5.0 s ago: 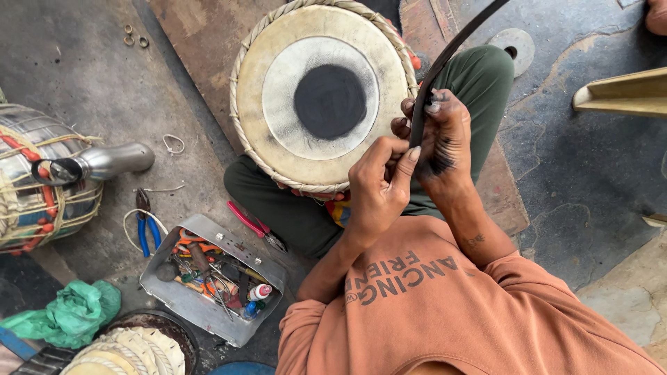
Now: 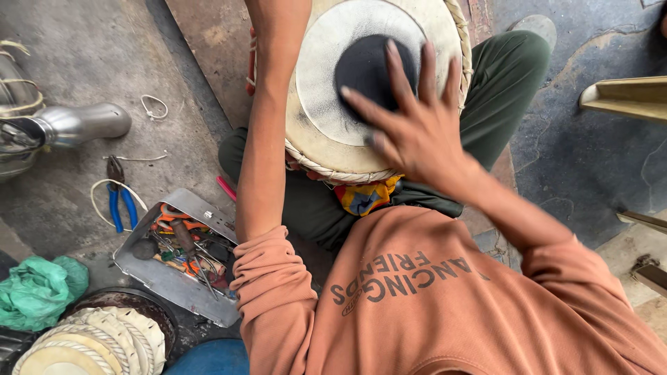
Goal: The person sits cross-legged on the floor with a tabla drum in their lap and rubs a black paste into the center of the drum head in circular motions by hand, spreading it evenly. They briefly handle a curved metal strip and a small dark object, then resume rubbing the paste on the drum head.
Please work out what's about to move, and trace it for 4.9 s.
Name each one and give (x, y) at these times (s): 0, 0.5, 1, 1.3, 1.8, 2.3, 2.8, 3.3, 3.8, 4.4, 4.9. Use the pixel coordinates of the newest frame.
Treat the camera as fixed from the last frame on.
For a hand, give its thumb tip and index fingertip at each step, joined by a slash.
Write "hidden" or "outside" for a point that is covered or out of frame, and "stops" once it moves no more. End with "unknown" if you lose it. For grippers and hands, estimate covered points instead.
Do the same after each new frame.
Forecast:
tabla drum with black center: hidden hidden (358, 78) (358, 78) (357, 75) (371, 76) stops
curved metal strip: hidden hidden hidden (180, 17) (200, 47) stops
right hand: (374, 130)/(356, 90) (383, 119)/(357, 84) (392, 110)/(377, 69) (377, 137)/(357, 98) (395, 112)/(379, 68) (407, 112)/(400, 63) (406, 119)/(392, 77) (391, 128)/(386, 83) (397, 122)/(382, 89) (402, 127)/(386, 86) (408, 110)/(385, 73)

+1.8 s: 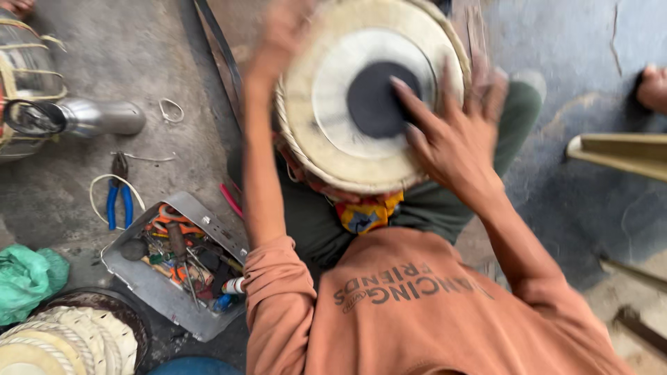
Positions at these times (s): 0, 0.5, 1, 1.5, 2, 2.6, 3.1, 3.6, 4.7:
tabla drum with black center: (375, 96) (389, 97) (389, 100) (393, 100) (392, 101) (389, 100) (387, 99) hidden (395, 123)
left hand: (305, 33)/(299, 11) (337, 26)/(335, 7) (340, 27)/(335, 9) (338, 26)/outside (337, 25)/(333, 3) (333, 25)/(326, 12) (332, 29)/(326, 15) unknown
right hand: (404, 134)/(394, 93) (415, 136)/(413, 91) (413, 142)/(405, 103) (399, 149)/(399, 107) (405, 144)/(395, 112) (409, 149)/(398, 111) (416, 134)/(399, 99) (419, 115)/(398, 82) (428, 208)/(420, 169)

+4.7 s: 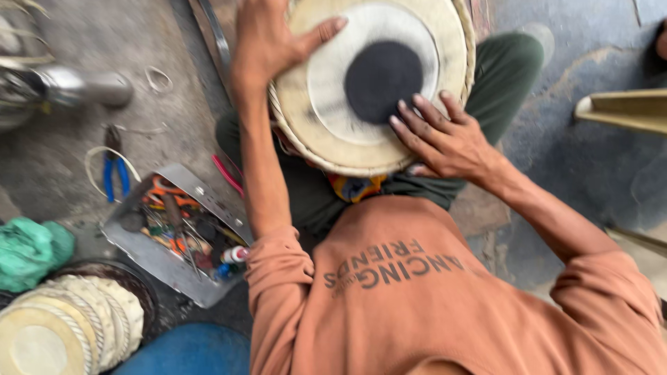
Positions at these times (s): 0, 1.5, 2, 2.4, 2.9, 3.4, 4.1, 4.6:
tabla drum with black center: (373, 75) hidden (375, 44) (373, 44) (361, 46) (360, 46) (335, 52) (298, 48)
right hand: (415, 171)/(406, 129) (398, 99)/(381, 62) (375, 82)/(353, 41) (373, 91)/(354, 51) (417, 76)/(391, 36) (411, 95)/(383, 67) (440, 9)/outside (406, 21)/outside

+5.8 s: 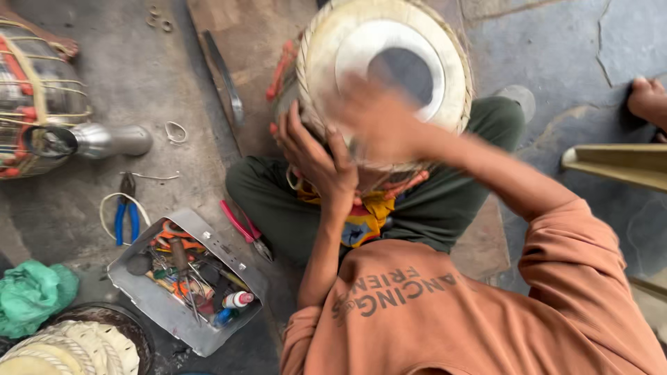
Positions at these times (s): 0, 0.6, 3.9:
tabla drum with black center: (381, 83) (381, 89) (362, 113)
left hand: (329, 127)/(292, 107) (327, 133)/(294, 105) (420, 93)/(420, 37)
right hand: (369, 132)/(348, 96) (383, 43)/(384, 28) (460, 37)/(455, 22)

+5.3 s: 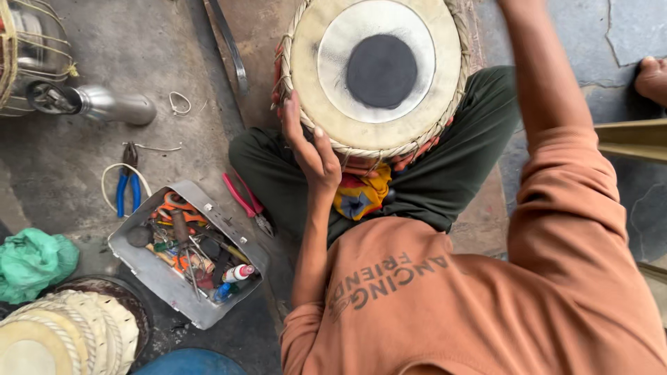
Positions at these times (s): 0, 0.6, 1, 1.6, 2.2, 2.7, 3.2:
smooth black stone: hidden hidden hidden (463, 151) (436, 156) (472, 164) (486, 177)
left hand: (321, 119)/(291, 92) (450, 172)/(456, 117) (420, 207)/(431, 174) (428, 176)/(435, 145) (438, 167)/(418, 145) (467, 182)/(463, 145) (438, 42)/outside
right hand: (435, 7)/outside (381, 202)/(380, 192) (391, 208)/(385, 193) (498, 128)/(452, 114) (482, 124)/(490, 101) (510, 123)/(528, 112) (525, 150)/(525, 138)

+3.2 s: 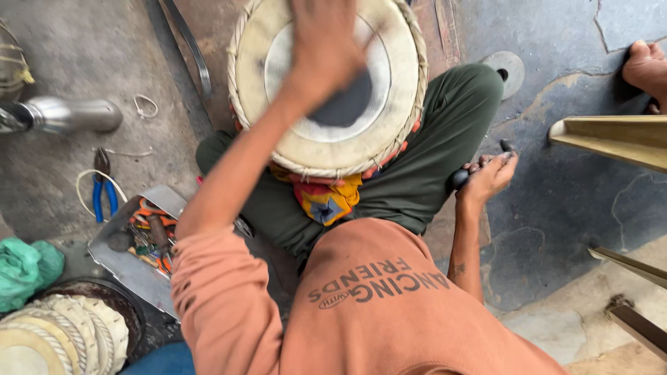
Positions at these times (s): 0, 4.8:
left hand: (395, 50)/outside outside
right hand: (500, 151)/(501, 138) (329, 85)/(326, 69)

